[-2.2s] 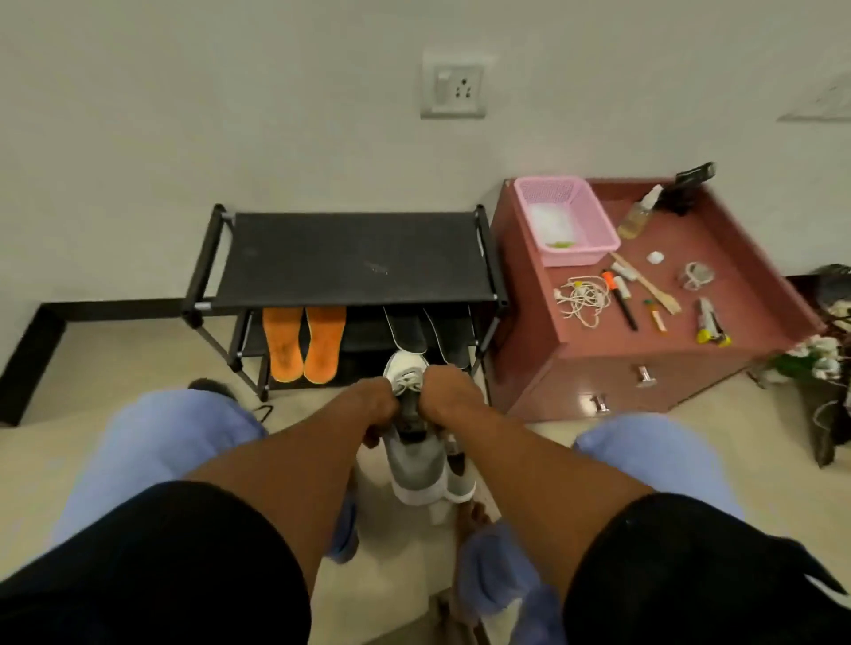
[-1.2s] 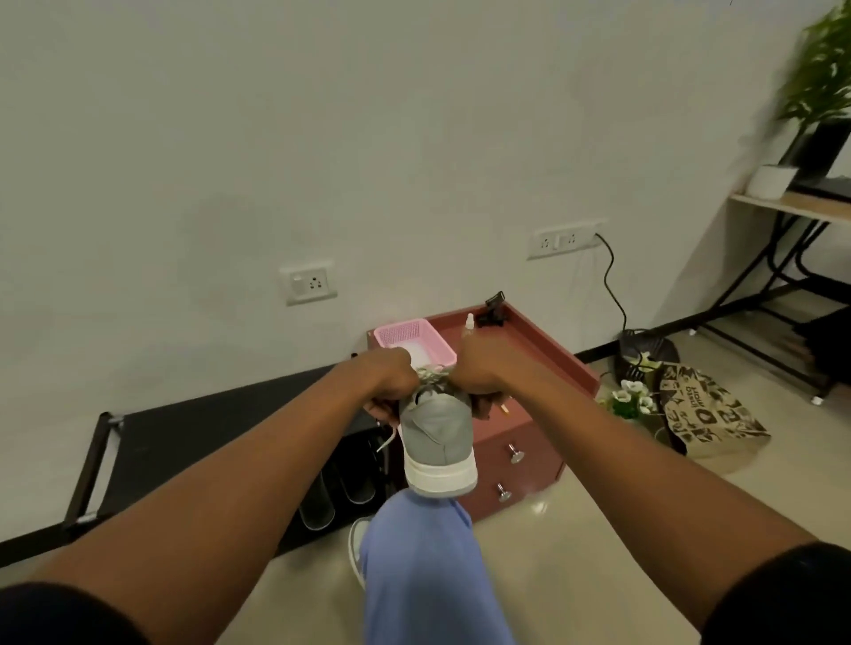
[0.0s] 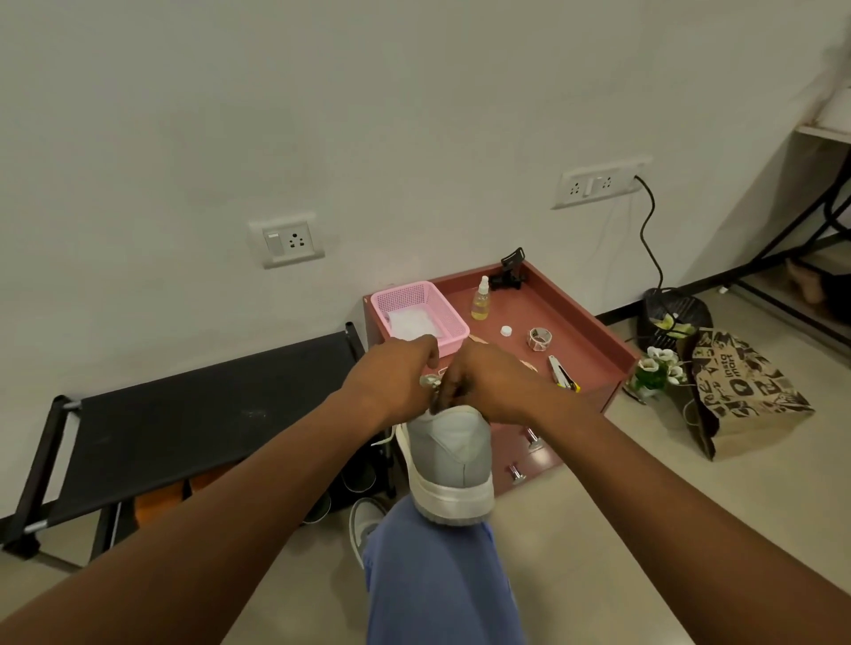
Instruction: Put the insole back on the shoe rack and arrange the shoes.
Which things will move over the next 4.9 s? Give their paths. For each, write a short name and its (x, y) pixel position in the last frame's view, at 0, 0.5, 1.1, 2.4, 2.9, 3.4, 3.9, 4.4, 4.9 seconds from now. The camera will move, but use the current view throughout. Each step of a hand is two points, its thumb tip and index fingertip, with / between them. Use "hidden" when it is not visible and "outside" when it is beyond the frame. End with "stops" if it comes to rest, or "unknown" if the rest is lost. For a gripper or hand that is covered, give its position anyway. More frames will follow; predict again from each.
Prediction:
left hand: (427, 384)/(437, 355) (429, 377)/(442, 355) (440, 395)/(432, 363) (383, 385)/(386, 392) (358, 398)/(365, 402) (445, 402)/(441, 383) (435, 396)/(438, 378) (440, 378)/(435, 359) (438, 373)/(415, 377)
right hand: (452, 408)/(439, 409) (448, 392)/(453, 399) (441, 363)/(447, 367) (489, 386)/(490, 397) (504, 395)/(502, 408) (444, 404)/(446, 387) (450, 387)/(447, 381) (445, 375)/(453, 378) (437, 369)/(448, 384)

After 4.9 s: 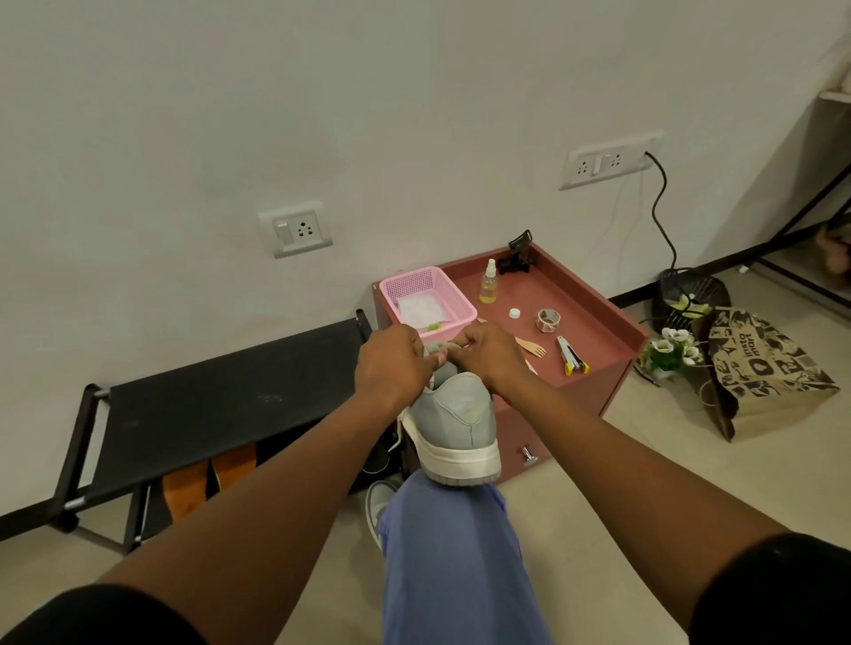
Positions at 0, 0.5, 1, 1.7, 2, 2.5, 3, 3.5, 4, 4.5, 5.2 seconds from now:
left hand: (444, 351)/(421, 356) (437, 343)/(409, 344) (424, 345)/(419, 347) (417, 345)/(410, 354) (410, 349)/(405, 345) (429, 340)/(416, 339) (428, 342)/(416, 337) (426, 349)/(420, 340) (411, 356)/(422, 356) (420, 344)/(424, 351) (427, 350)/(424, 351)
right hand: (443, 348)/(454, 361) (458, 363)/(493, 365) (457, 349)/(439, 350) (439, 367)/(448, 357) (440, 322)/(447, 312) (429, 283)/(427, 270) (455, 333)/(444, 322) (443, 354)/(429, 357) (427, 381)/(429, 380) (449, 369)/(434, 370) (434, 360)/(448, 340)

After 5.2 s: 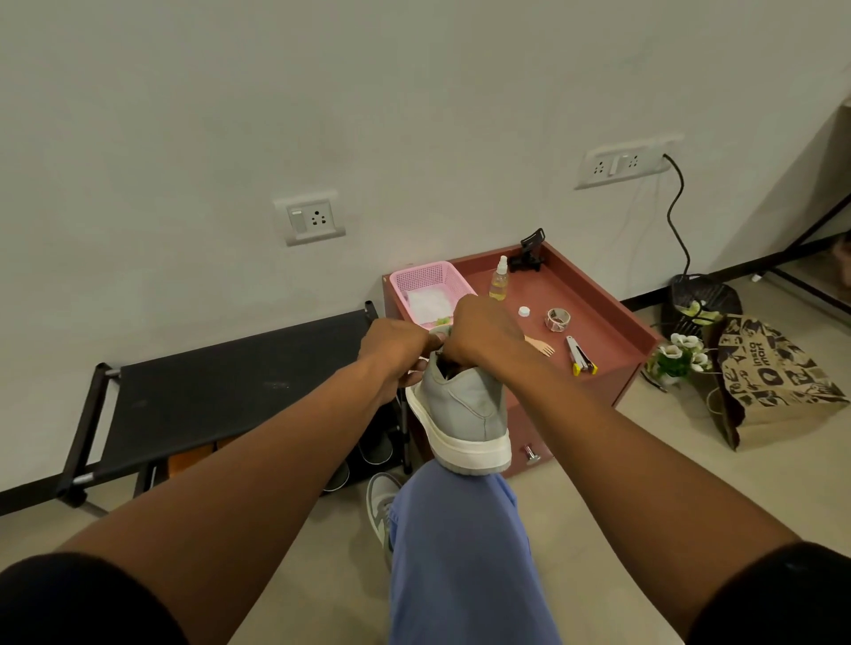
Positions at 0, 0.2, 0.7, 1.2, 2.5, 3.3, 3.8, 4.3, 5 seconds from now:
grey and white sneaker: (460, 412) (460, 411) (460, 412) (460, 412) (466, 404) (347, 521) (352, 596) (333, 545) (335, 533)
left hand: (437, 342)/(434, 344) (430, 347)/(429, 345) (439, 339)/(445, 339) (439, 346)/(444, 350) (460, 360)/(441, 375) (316, 479)/(297, 484) (316, 546)/(310, 545) (327, 556)/(282, 553) (338, 541)/(336, 532)
right hand: (444, 353)/(459, 333) (444, 354)/(455, 334) (447, 351)/(460, 335) (445, 358)/(458, 342) (488, 370)/(522, 369) (373, 485)/(391, 473) (371, 564)/(374, 543) (355, 545)/(355, 543) (346, 537)/(346, 531)

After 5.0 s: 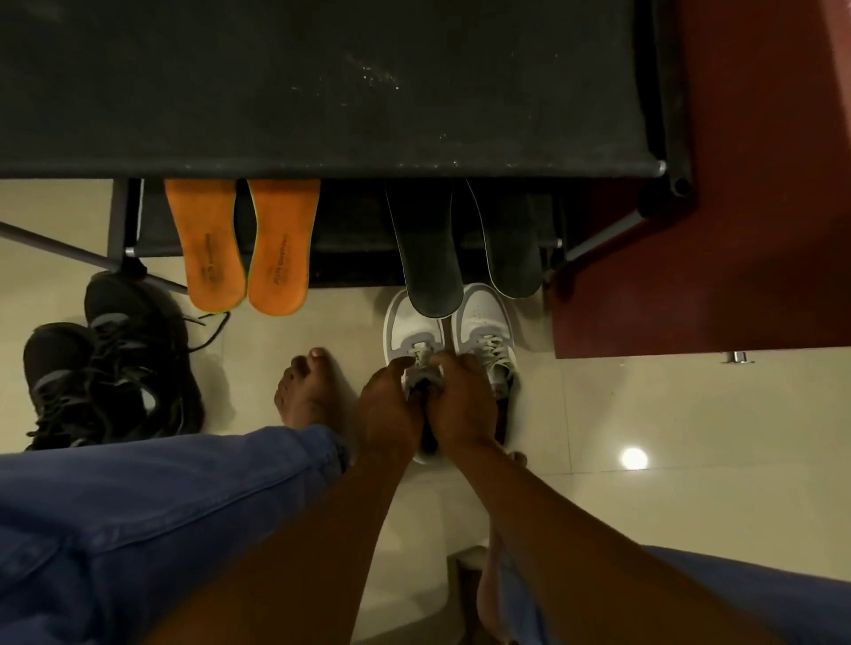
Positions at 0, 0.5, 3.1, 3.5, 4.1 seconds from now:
left hand: (418, 378)/(416, 361) (418, 394)/(420, 373) (479, 401)/(476, 405) (488, 382)/(483, 374) (482, 382)/(469, 382)
right hand: (430, 374)/(430, 363) (435, 393)/(429, 380) (511, 366)/(506, 376) unknown

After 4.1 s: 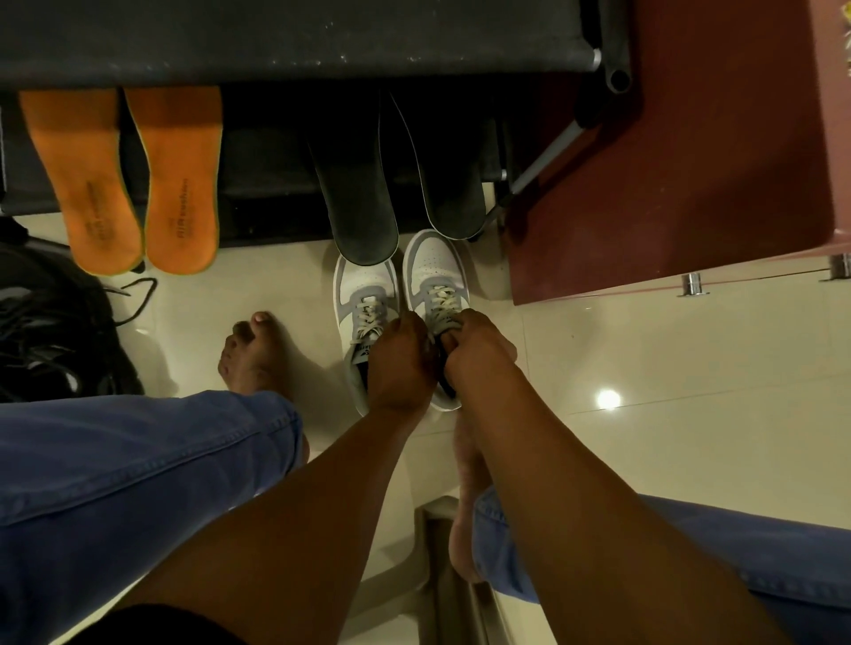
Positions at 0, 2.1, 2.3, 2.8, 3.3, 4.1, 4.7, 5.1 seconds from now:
grey and white sneaker: (366, 322) hidden (364, 440) outside hidden outside outside outside
grey and white sneaker: (437, 303) (438, 328) (449, 364) outside hidden outside outside outside
right hand: (459, 315)/(455, 315) (417, 411)/(414, 410) (425, 433)/(419, 427) unknown

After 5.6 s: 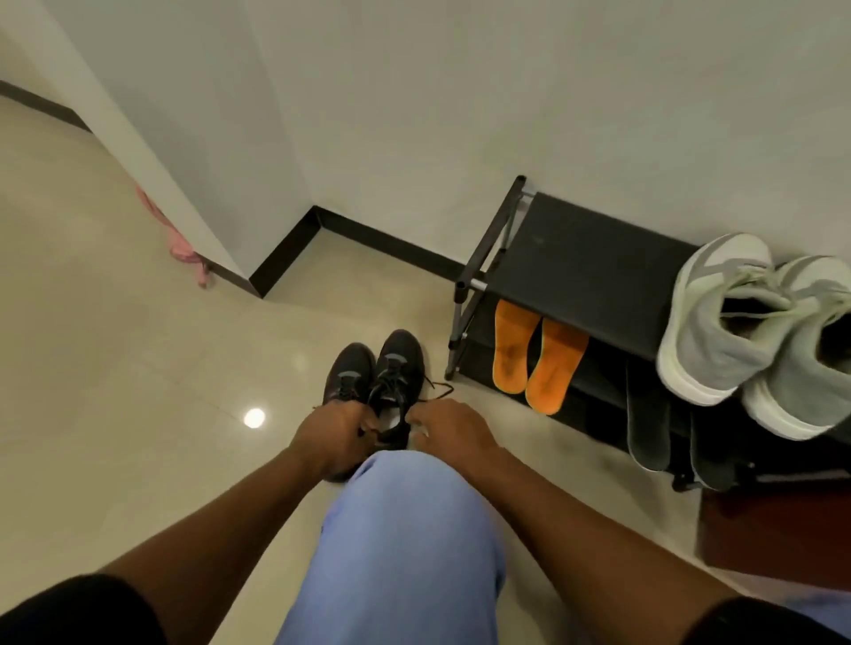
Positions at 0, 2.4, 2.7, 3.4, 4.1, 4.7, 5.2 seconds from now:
black lace-up shoe: (396, 383) hidden (564, 538) (848, 539) outside outside outside
black lace-up shoe: (347, 386) hidden hidden outside hidden hidden hidden

